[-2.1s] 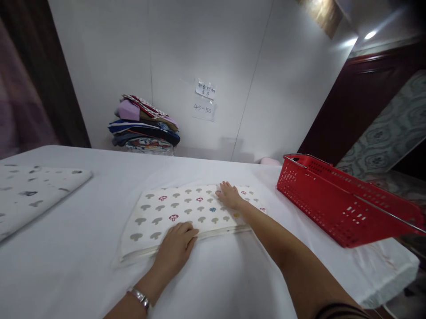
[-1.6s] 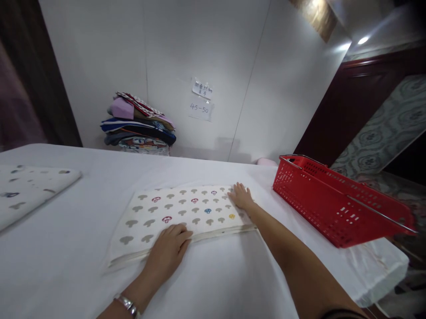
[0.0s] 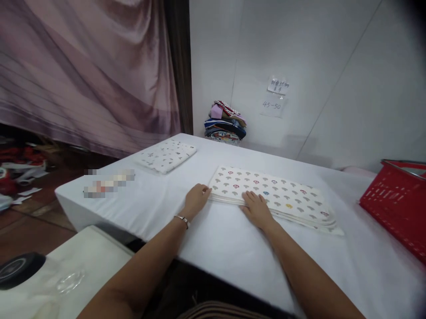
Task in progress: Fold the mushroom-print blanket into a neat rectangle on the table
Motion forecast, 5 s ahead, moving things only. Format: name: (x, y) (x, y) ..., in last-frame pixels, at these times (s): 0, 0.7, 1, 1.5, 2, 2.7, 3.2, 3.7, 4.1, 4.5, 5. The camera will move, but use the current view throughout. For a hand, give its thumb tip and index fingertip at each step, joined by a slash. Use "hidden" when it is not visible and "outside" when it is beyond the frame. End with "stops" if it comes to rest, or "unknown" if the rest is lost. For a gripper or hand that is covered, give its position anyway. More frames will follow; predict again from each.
white mushroom-print blanket: (270, 194) (269, 193) (270, 192) (269, 193) (260, 189) (268, 193) stops
left hand: (212, 188)/(211, 191) (214, 190)/(209, 192) (213, 188)/(208, 187) (231, 177)/(227, 169) unknown
right hand: (243, 205)/(243, 194) (242, 208)/(239, 197) (241, 208)/(238, 197) (241, 209)/(238, 197) (241, 209)/(238, 196) (251, 205)/(245, 202) (251, 204)/(245, 202) (251, 204)/(246, 201) (251, 204)/(245, 202) (250, 205)/(244, 200) (241, 182)/(236, 180)

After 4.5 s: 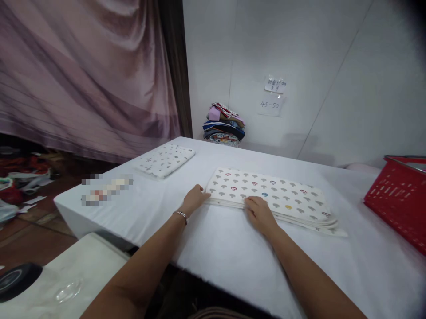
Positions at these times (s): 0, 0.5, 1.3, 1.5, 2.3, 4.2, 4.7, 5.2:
white mushroom-print blanket: (269, 195) (269, 195) (249, 195) (249, 195) (264, 191) (254, 192) (255, 193) (258, 192)
left hand: (209, 194)/(204, 191) (208, 195)/(205, 195) (208, 197)/(205, 199) (208, 198)/(205, 199) (208, 197)/(206, 196) (209, 195)/(214, 191) unknown
right hand: (249, 208)/(243, 203) (240, 185)/(235, 182) (223, 170)/(220, 171) (222, 170)/(219, 171) unknown

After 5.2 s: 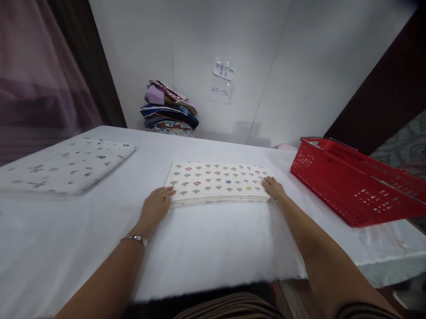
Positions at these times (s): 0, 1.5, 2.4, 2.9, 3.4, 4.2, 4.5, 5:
left hand: (166, 198)/(175, 193) (174, 181)/(170, 185) (175, 181)/(175, 186) (170, 185)/(163, 184) (211, 187)/(209, 185) (275, 197)/(272, 194) (274, 192)/(270, 195) (270, 187)/(269, 192)
right hand: (264, 182)/(261, 180) (215, 177)/(217, 169) (215, 174)/(218, 169) (234, 180)/(235, 174) (280, 190)/(278, 192) (277, 192)/(277, 199) stops

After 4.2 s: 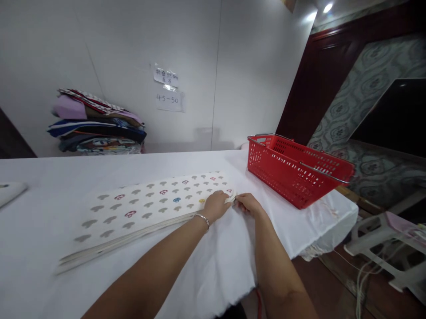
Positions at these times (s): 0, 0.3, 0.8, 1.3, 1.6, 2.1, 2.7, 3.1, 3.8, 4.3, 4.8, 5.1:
left hand: (231, 204)/(229, 201) (232, 198)/(230, 201) (227, 194)/(228, 199) (232, 197)/(232, 198) (233, 197)/(231, 203) (230, 193)/(230, 201) stops

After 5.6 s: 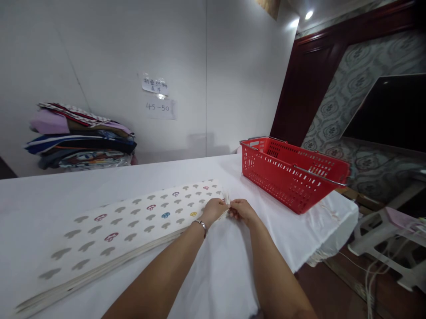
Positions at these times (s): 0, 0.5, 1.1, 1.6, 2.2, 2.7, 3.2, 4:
left hand: (228, 206)/(226, 210) (225, 206)/(226, 210) (225, 205)/(226, 211) (226, 205)/(227, 210) (223, 205)/(227, 210) (222, 204)/(225, 209) (225, 209)/(227, 210) (214, 219)/(218, 217)

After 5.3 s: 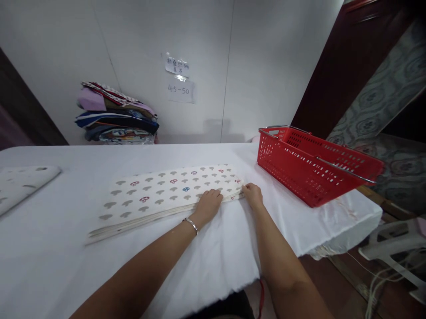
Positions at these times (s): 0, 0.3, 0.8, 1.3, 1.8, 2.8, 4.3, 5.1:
white mushroom-print blanket: (174, 192) (175, 192) (175, 193) (178, 191) (176, 192) (178, 192) (185, 193) (182, 194)
left hand: (216, 200)/(220, 202) (219, 200)/(225, 197) (229, 204)/(231, 198) (193, 207)/(202, 199) (168, 213)/(173, 209) (166, 213)/(174, 207) (92, 239)/(110, 230) (109, 234)/(125, 223)
right hand: (244, 187)/(243, 190) (244, 189)/(243, 191) (235, 184)/(233, 178) (228, 191)/(227, 184) (226, 193)/(223, 186) (213, 201)/(206, 197) (215, 204)/(211, 200) (211, 204)/(206, 201)

